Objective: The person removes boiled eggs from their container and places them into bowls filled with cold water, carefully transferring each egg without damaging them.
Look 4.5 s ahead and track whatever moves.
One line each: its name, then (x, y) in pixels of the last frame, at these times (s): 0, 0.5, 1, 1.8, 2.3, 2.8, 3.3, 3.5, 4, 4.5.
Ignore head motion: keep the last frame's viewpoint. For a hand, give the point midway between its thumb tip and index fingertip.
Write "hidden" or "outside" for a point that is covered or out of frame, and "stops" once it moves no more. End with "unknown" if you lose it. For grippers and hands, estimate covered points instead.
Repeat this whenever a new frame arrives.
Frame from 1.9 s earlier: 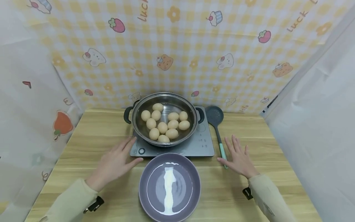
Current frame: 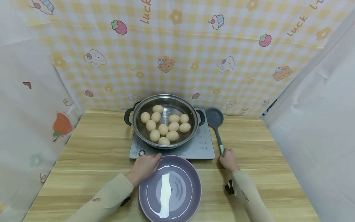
gray slotted spoon with mint handle: (217, 132) (218, 131) (222, 129) (225, 115) (210, 109) (196, 108) (192, 113) (191, 114) (191, 118) (189, 122)
light brown egg: (174, 118) (174, 118) (174, 118) (174, 118) (174, 118) (174, 118) (174, 118) (174, 118) (174, 123) (168, 126)
right hand: (222, 155) (223, 151) (230, 148) (242, 136) (228, 129) (217, 125) (213, 126) (212, 126) (211, 128) (210, 131)

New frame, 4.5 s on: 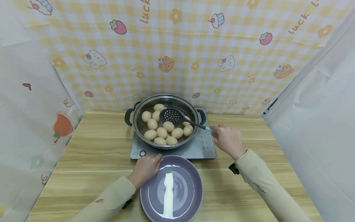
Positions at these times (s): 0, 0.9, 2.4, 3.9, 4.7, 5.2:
gray slotted spoon with mint handle: (190, 121) (186, 127) (208, 160) (202, 190) (200, 189) (199, 180)
light brown egg: (169, 126) (163, 124) (185, 155) (172, 197) (171, 209) (171, 209)
right hand: (210, 131) (205, 138) (238, 175) (232, 203) (230, 202) (233, 195)

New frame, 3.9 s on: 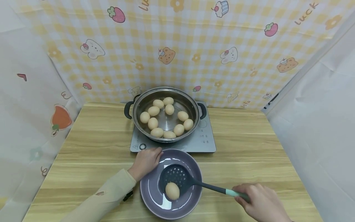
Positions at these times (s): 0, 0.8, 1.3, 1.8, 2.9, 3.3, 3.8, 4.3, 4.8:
gray slotted spoon with mint handle: (202, 184) (200, 184) (200, 175) (204, 140) (189, 108) (189, 112) (186, 119) (185, 124) (186, 126)
light brown egg: (172, 191) (171, 203) stops
light brown egg: (169, 110) (169, 110) (169, 110) (169, 110) (169, 110) (165, 114) (163, 121) (162, 124) (163, 128)
right hand: (233, 198) (230, 197) (233, 190) (234, 158) (208, 122) (207, 125) (207, 132) (208, 137) (208, 139)

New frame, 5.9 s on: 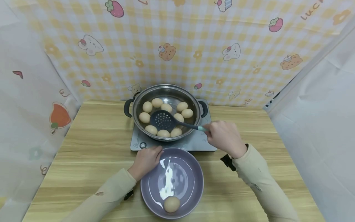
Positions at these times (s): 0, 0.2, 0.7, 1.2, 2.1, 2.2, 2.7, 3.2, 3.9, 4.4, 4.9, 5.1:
gray slotted spoon with mint handle: (183, 124) (181, 125) (181, 127) (189, 129) (192, 125) (193, 125) (192, 127) (191, 127) (204, 137) (211, 153) (206, 165) (203, 168)
light brown egg: (163, 134) (163, 133) (157, 129) (170, 131) (169, 132) (169, 132) (166, 131) (169, 125) (185, 133) (187, 151) (179, 169) (177, 174)
light brown egg: (151, 129) (151, 129) (148, 121) (159, 125) (156, 123) stops
right hand: (207, 134) (206, 133) (206, 132) (212, 135) (214, 129) (215, 130) (214, 132) (215, 133) (234, 146) (242, 166) (237, 178) (234, 180)

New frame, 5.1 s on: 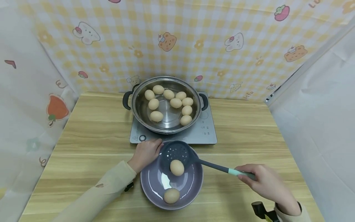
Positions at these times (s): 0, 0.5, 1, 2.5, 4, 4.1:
gray slotted spoon with mint handle: (204, 163) (200, 165) (199, 164) (200, 120) (182, 124) (182, 125)
light brown egg: (177, 168) (175, 173) (178, 178) stops
light brown egg: (156, 116) (156, 116) (156, 116) (156, 116) (158, 125) (157, 125)
right hand: (234, 175) (231, 177) (230, 177) (224, 136) (206, 137) (206, 138)

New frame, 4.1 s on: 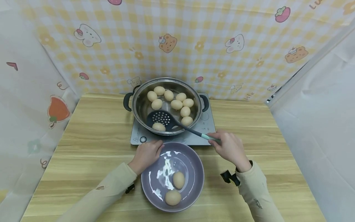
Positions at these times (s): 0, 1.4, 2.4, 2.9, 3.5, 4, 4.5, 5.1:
gray slotted spoon with mint handle: (183, 126) (187, 129) (206, 147) (202, 160) (197, 168) (195, 172) (194, 170) (194, 168)
light brown egg: (159, 127) (163, 123) (179, 140) (175, 158) (173, 174) (171, 180) stops
right hand: (207, 139) (209, 142) (238, 167) (235, 179) (230, 181) (227, 183) (227, 181) (228, 178)

